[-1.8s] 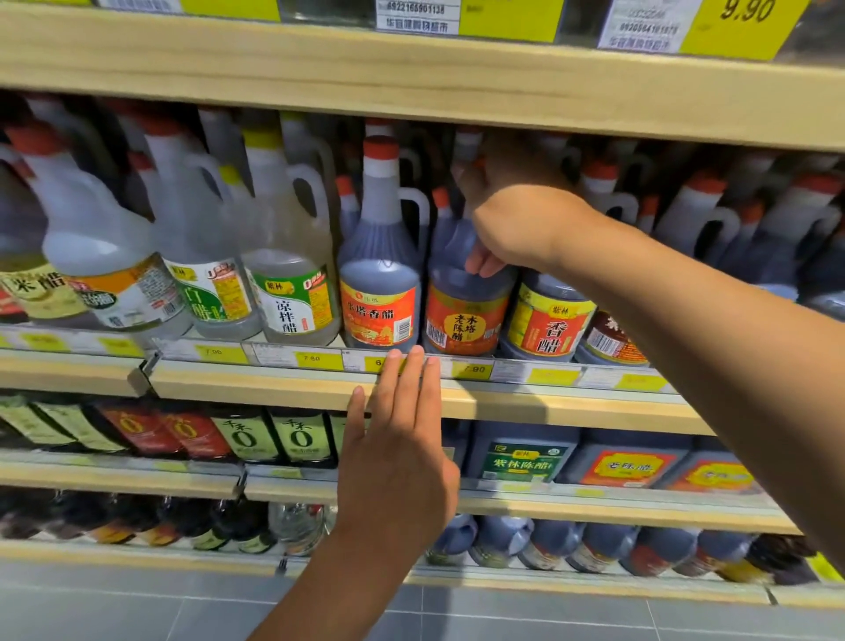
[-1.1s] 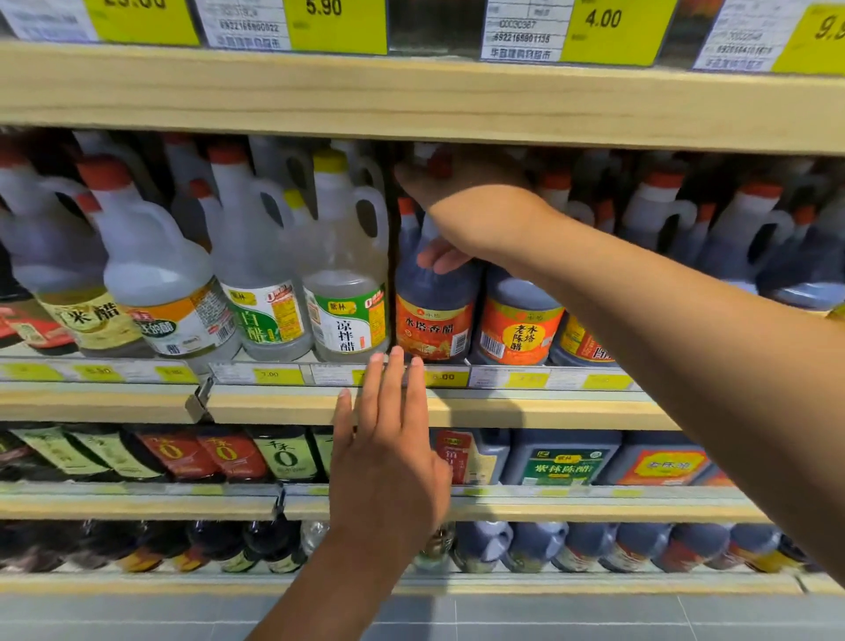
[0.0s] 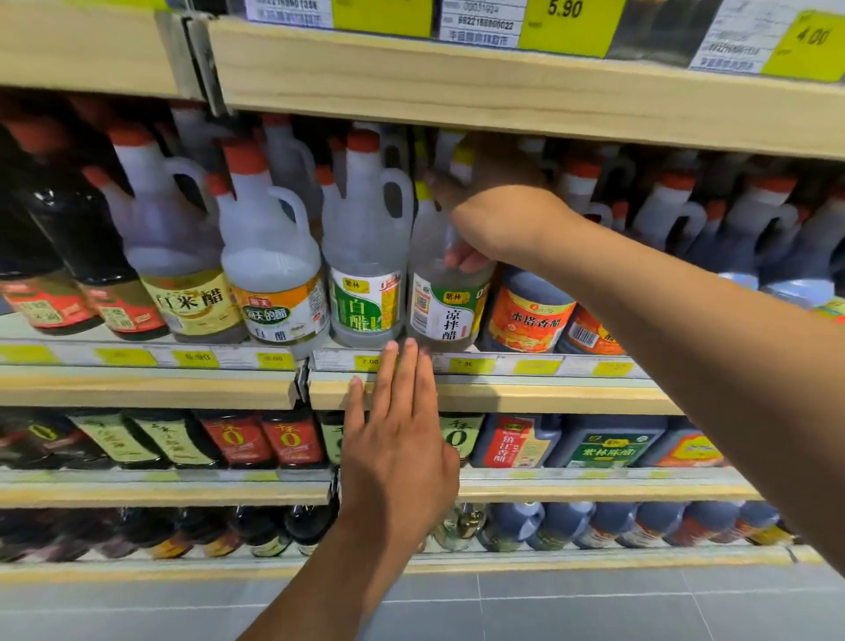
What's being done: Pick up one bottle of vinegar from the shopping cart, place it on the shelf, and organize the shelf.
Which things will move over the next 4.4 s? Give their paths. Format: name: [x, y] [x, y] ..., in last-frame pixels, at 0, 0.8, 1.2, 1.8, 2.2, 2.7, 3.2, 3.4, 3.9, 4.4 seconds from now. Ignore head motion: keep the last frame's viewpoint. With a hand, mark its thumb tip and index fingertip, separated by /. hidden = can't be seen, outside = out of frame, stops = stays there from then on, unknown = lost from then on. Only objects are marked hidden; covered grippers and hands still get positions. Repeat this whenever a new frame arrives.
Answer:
clear vinegar jug with yellow cap: [449, 271] [447, 271] [417, 257] [417, 257] [417, 257] [417, 257] [417, 257] [417, 257] [417, 257] hidden
white vinegar jug with green label: [364, 254] [364, 254] [359, 263] [357, 266] [335, 265] stops
white vinegar jug with orange label: [271, 262] [271, 262] [271, 262] [271, 262] [271, 262] [269, 262] [236, 265] stops
rice vinegar jug with pale yellow label: [178, 251] [178, 251] [178, 251] [178, 251] [178, 251] [178, 251] [178, 251] [182, 247] [145, 249] [147, 256]
left hand: [444, 443]/[416, 355] [399, 432]/[374, 339] [354, 454]/[342, 361] [348, 456]/[349, 374] [274, 442]/[268, 346] [217, 440]/[222, 352] [187, 446]/[194, 347] [156, 442]/[161, 349] [119, 434]/[142, 348] [58, 434]/[75, 347]
right hand: [452, 206]/[452, 246] [433, 156]/[460, 227] [324, 167]/[334, 211] [335, 163]/[333, 186] [211, 144]/[270, 217] [211, 163]/[235, 184] [107, 162]/[171, 211] [110, 157]/[142, 158] [34, 149]/[103, 234] outside

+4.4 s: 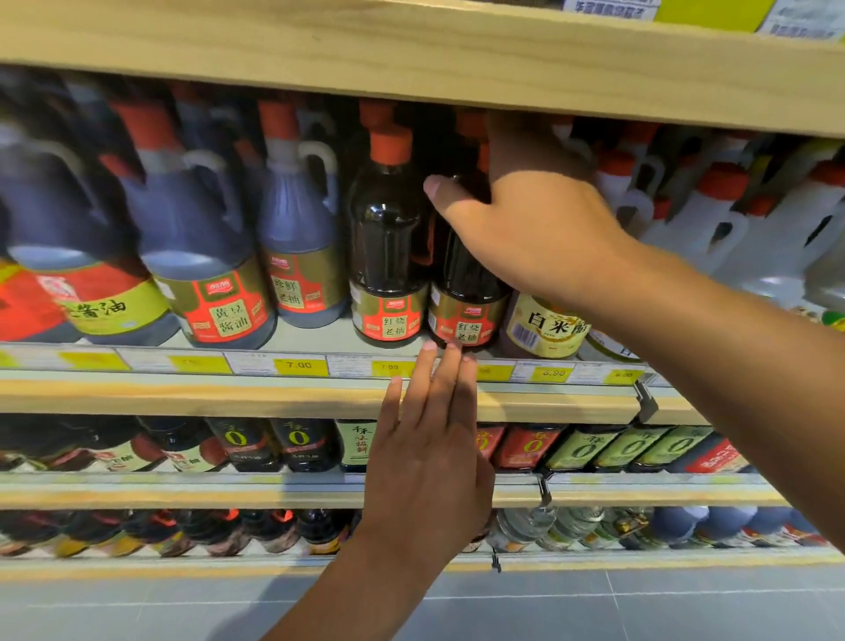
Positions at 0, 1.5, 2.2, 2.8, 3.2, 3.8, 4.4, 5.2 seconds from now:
soy sauce jug with olive and red label: [201, 251] [194, 248] [116, 263] stops
soy sauce jug with gold cap: [77, 251] [77, 251] [73, 239] [59, 242] outside stops
left hand: [476, 452]/[464, 364] [189, 466]/[194, 360] [79, 462]/[96, 362] [23, 470]/[11, 359] outside outside outside outside
right hand: [431, 181]/[493, 228] [98, 160]/[150, 197] outside/[11, 226] outside outside outside outside outside

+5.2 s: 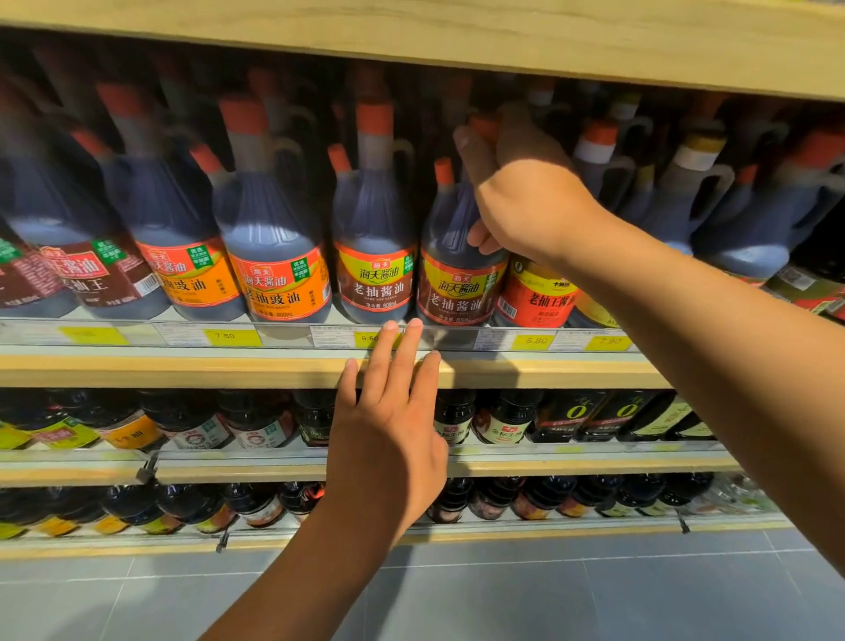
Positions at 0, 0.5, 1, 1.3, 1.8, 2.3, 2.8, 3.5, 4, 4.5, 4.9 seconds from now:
soy sauce jug with yellow and brown label: [375, 227] [371, 233] [368, 239] [368, 238] [369, 253] [369, 253] [369, 253] [369, 253] hidden hidden hidden
soy sauce jug with orange label: [271, 227] [271, 227] [271, 227] [271, 227] [267, 230] [275, 232] [259, 254] stops
soy sauce jug with orange label: [172, 222] [172, 222] [172, 222] [172, 222] [172, 222] [172, 222] [176, 224] [174, 233] [173, 248] stops
soy sauce jug with maroon label: [73, 227] [73, 227] [73, 227] [73, 227] [73, 227] [73, 227] [73, 227] [73, 227] [55, 217] [82, 224] [39, 231]
left hand: [427, 439]/[429, 364] [417, 430]/[409, 377] [374, 432]/[357, 343] [352, 428]/[326, 331] [246, 417]/[217, 318] [185, 414]/[164, 318] [129, 421]/[135, 323] [139, 425]/[136, 334] [88, 421]/[77, 340] [48, 421]/[31, 326] [33, 420]/[24, 328]

